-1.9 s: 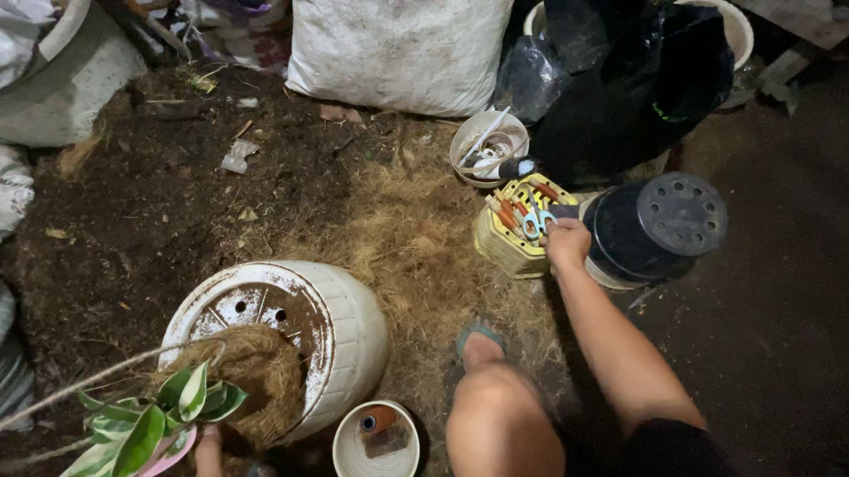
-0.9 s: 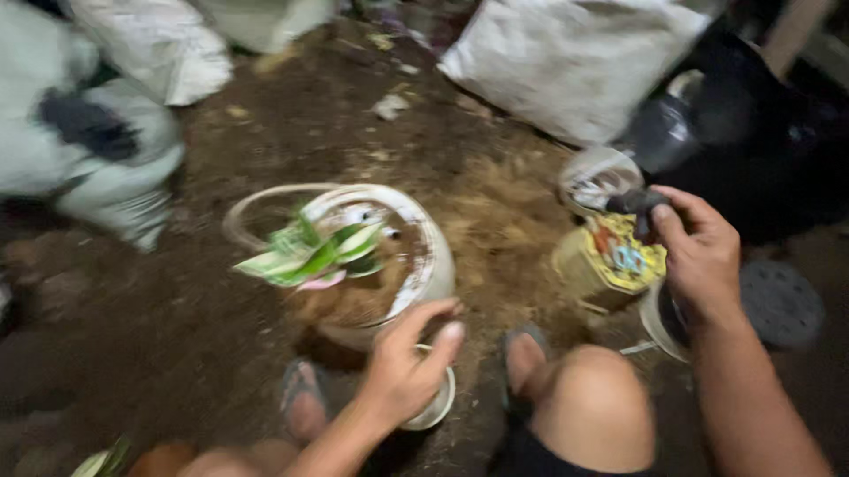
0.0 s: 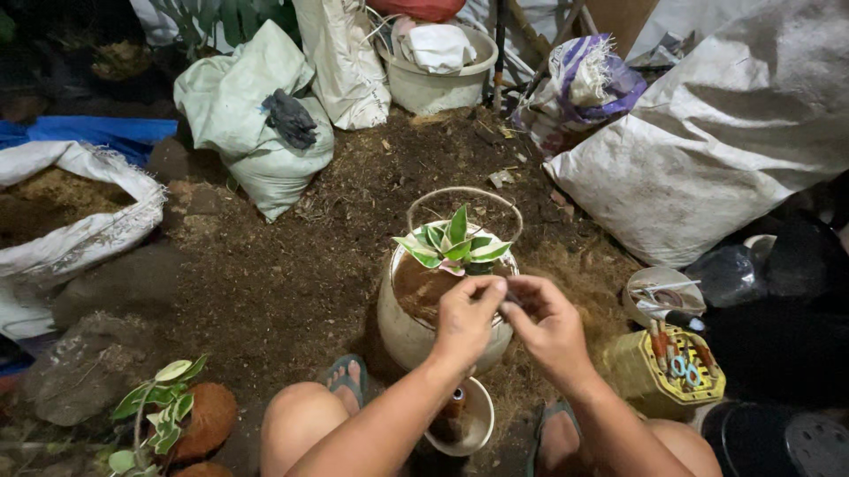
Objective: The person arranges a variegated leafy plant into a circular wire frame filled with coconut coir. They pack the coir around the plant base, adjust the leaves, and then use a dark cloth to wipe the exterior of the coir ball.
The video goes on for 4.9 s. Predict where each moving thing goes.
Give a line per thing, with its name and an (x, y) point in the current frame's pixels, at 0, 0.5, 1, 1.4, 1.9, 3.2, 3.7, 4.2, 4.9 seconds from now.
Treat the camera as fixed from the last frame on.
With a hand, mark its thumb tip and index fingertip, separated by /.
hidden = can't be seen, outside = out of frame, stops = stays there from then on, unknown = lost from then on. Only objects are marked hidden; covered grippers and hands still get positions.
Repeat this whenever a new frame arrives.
small dark gray cloth: (504, 294) (506, 303) (509, 301) (516, 300) (507, 304) (529, 294) (524, 292) (525, 317) (463, 312)
left hand: (500, 283)/(503, 281) (497, 280)/(501, 286) (497, 281)/(505, 284) (508, 291)/(518, 274) (497, 285)/(511, 276) (523, 311)/(526, 298) (524, 307)/(520, 292) (459, 276)/(461, 254) (452, 278)/(454, 253)
right hand: (508, 307)/(510, 282) (519, 309)/(510, 289) (521, 298)/(515, 293) (527, 296)/(516, 290) (509, 302)/(503, 277) (524, 303)/(535, 261) (531, 293)/(569, 241) (516, 304)/(532, 263) (471, 355)/(477, 319)

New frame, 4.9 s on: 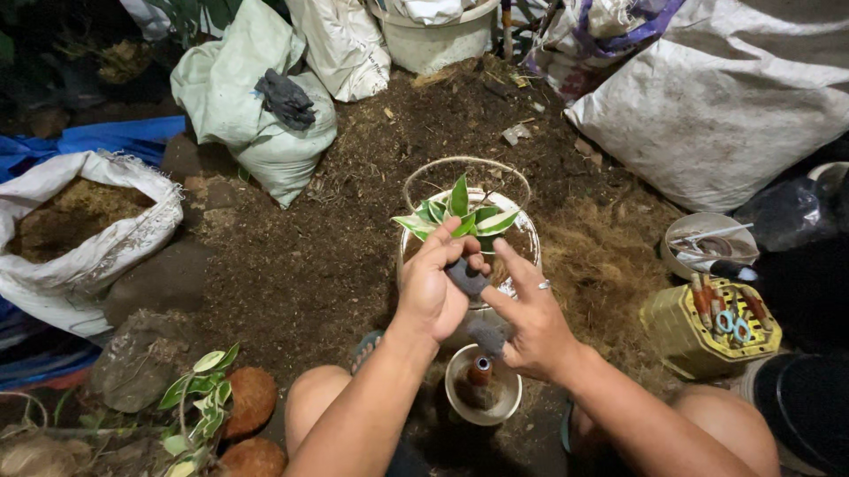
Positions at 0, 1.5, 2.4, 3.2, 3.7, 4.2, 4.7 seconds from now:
coir ball with variegated plant and hoop: (458, 232) (458, 232) (467, 253) (467, 142) (458, 119) (428, 110) (457, 265)
small dark gray cloth: (468, 281) (509, 279) (494, 262) (515, 223) (492, 208) (479, 298) (583, 244)
left hand: (455, 246)/(458, 219) (514, 266)/(526, 257) (475, 263)/(452, 225) (417, 96)/(408, 79) (381, 36)/(419, 25) (368, 31)/(346, 16) (433, 209)/(435, 197)
right hand: (477, 326)/(481, 288) (477, 318)/(489, 249) (495, 268)/(485, 247) (501, 212)/(480, 196) (478, 205)/(473, 178) (468, 307)/(459, 297) (600, 263)/(563, 241)

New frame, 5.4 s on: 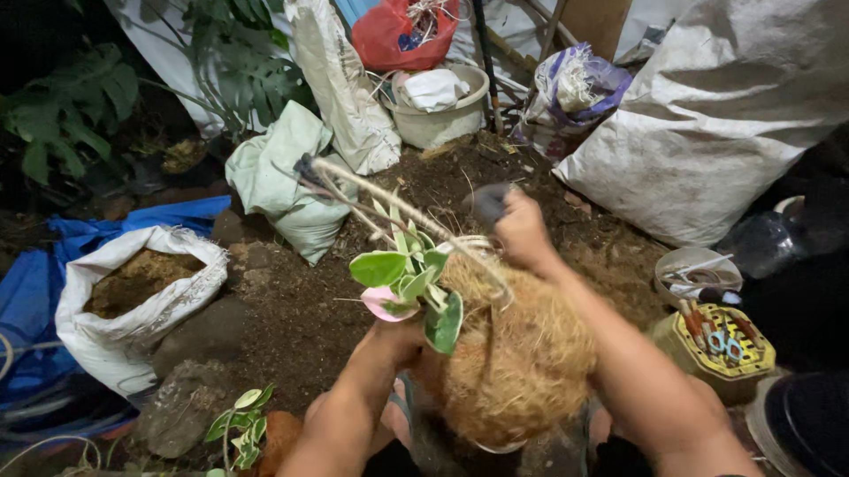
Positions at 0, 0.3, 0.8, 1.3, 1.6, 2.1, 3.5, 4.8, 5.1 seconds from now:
coir ball with variegated plant and hoop: (497, 342) (479, 259) (462, 271) (449, 283) (455, 314) (494, 353) (538, 333) (475, 307) (474, 302)
small dark gray cloth: (490, 204) (427, 357) (464, 377) (603, 276) (622, 259) (523, 266) (404, 333) (549, 294) (561, 300)
left hand: (456, 324)/(459, 298) (457, 259)/(451, 244) (464, 251)/(451, 236) (432, 268)/(429, 257) (432, 299)/(435, 281) (450, 329)/(455, 303) (544, 317)/(521, 285) (492, 301)/(473, 266) (488, 294)/(474, 269)
right hand: (476, 213)/(470, 211) (426, 353)/(420, 346) (456, 382)/(447, 375) (587, 279)/(577, 271) (602, 255)/(600, 244) (519, 261)/(512, 258) (407, 353)/(402, 348) (545, 298)/(539, 293) (552, 301)/(549, 299)

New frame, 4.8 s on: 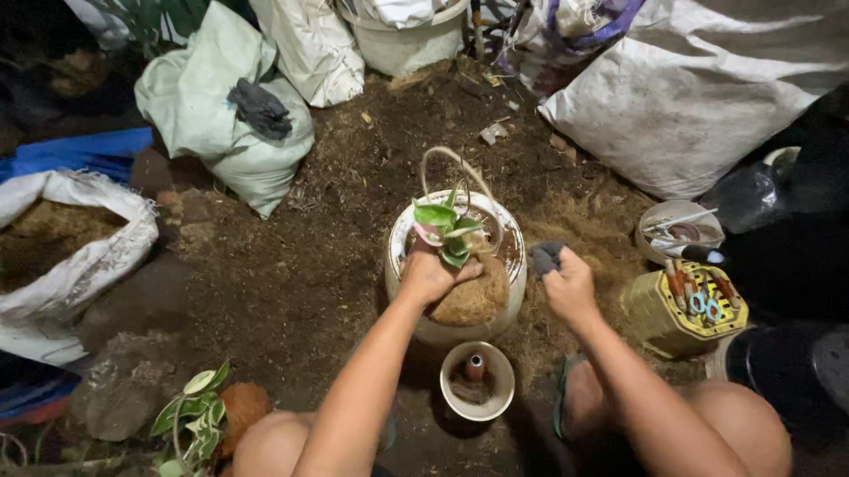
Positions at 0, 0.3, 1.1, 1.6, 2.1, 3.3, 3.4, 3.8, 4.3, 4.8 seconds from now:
coir ball with variegated plant and hoop: (466, 278) (464, 270) (455, 288) (521, 250) (496, 266) (502, 261) (507, 251) (503, 262) (507, 258) (482, 279)
small dark gray cloth: (545, 257) (554, 261) (502, 215) (514, 248) (534, 300) (532, 289) (516, 280) (562, 300) (575, 251) (549, 249)
left hand: (486, 271)/(463, 227) (479, 261)/(463, 229) (420, 261)/(432, 259) (526, 231)/(499, 214) (501, 249)/(491, 225) (510, 258)/(463, 220) (518, 259)/(466, 218) (509, 257)/(476, 240) (513, 259)/(474, 240) (478, 259)/(472, 243)
right hand: (540, 262)/(533, 255) (546, 263)/(542, 259) (495, 212)/(490, 210) (398, 305)/(390, 298) (529, 300)/(515, 295) (523, 292)/(515, 290) (506, 282)/(498, 281) (554, 301)/(547, 294) (575, 253)/(571, 246) (544, 253)/(537, 247)

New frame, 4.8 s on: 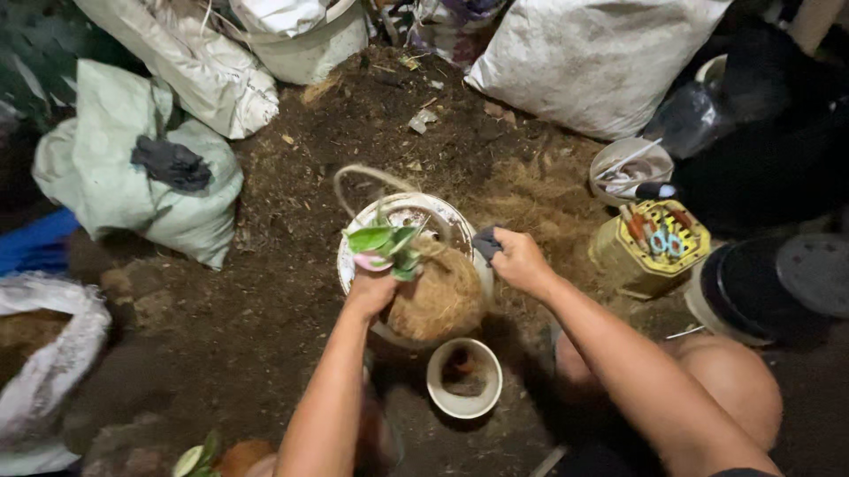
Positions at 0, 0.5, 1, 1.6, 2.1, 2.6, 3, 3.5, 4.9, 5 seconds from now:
coir ball with variegated plant and hoop: (427, 289) (441, 364) (433, 346) (415, 353) (400, 337) (442, 348) (447, 350) (432, 380) (389, 346) (416, 347)
small dark gray cloth: (487, 241) (476, 225) (470, 244) (460, 272) (461, 435) (482, 264) (508, 259) (458, 220) (444, 273) (428, 228)
left hand: (417, 270)/(410, 254) (398, 352)/(389, 264) (374, 332)/(358, 291) (385, 333)/(383, 293) (345, 309)/(354, 292) (393, 325)/(405, 310) (394, 347)/(412, 361) (399, 387)/(417, 354) (351, 347)/(362, 310) (358, 348)/(372, 329)
right hand: (482, 247)/(475, 241) (465, 231)/(454, 228) (439, 330)/(434, 323) (454, 286)/(441, 277) (487, 451)/(471, 440) (468, 285)/(462, 267) (496, 264)/(488, 253) (447, 230)/(442, 229) (447, 292)/(441, 286) (412, 245)/(413, 247)

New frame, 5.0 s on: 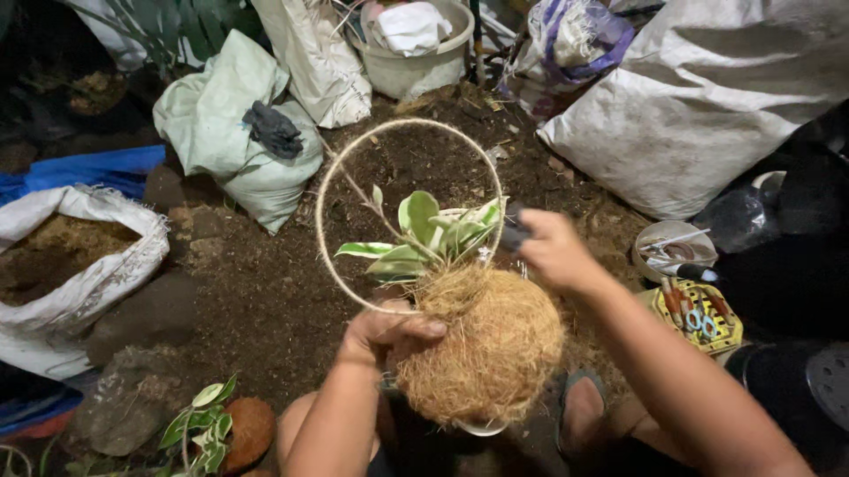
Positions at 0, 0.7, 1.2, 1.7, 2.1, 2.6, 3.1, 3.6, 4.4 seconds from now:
coir ball with variegated plant and hoop: (474, 334) (497, 277) (486, 278) (481, 296) (498, 312) (497, 262) (470, 284) (503, 266) (470, 277)
small dark gray cloth: (513, 231) (569, 263) (559, 275) (547, 270) (558, 263) (571, 256) (568, 249) (566, 242) (537, 254)
left hand: (421, 321)/(439, 308) (446, 241)/(432, 211) (430, 263)/(432, 229) (415, 239)/(448, 228) (435, 254)/(449, 232) (403, 250)/(441, 236) (403, 249)/(451, 242) (404, 245)/(457, 232) (395, 243)/(457, 230)
right hand: (497, 241)/(494, 245) (553, 255)/(518, 249) (552, 265)/(523, 254) (546, 268)/(531, 240) (538, 256)/(506, 252) (564, 248)/(516, 239) (522, 271)/(508, 260) (562, 234)/(538, 215) (518, 251)/(517, 220)

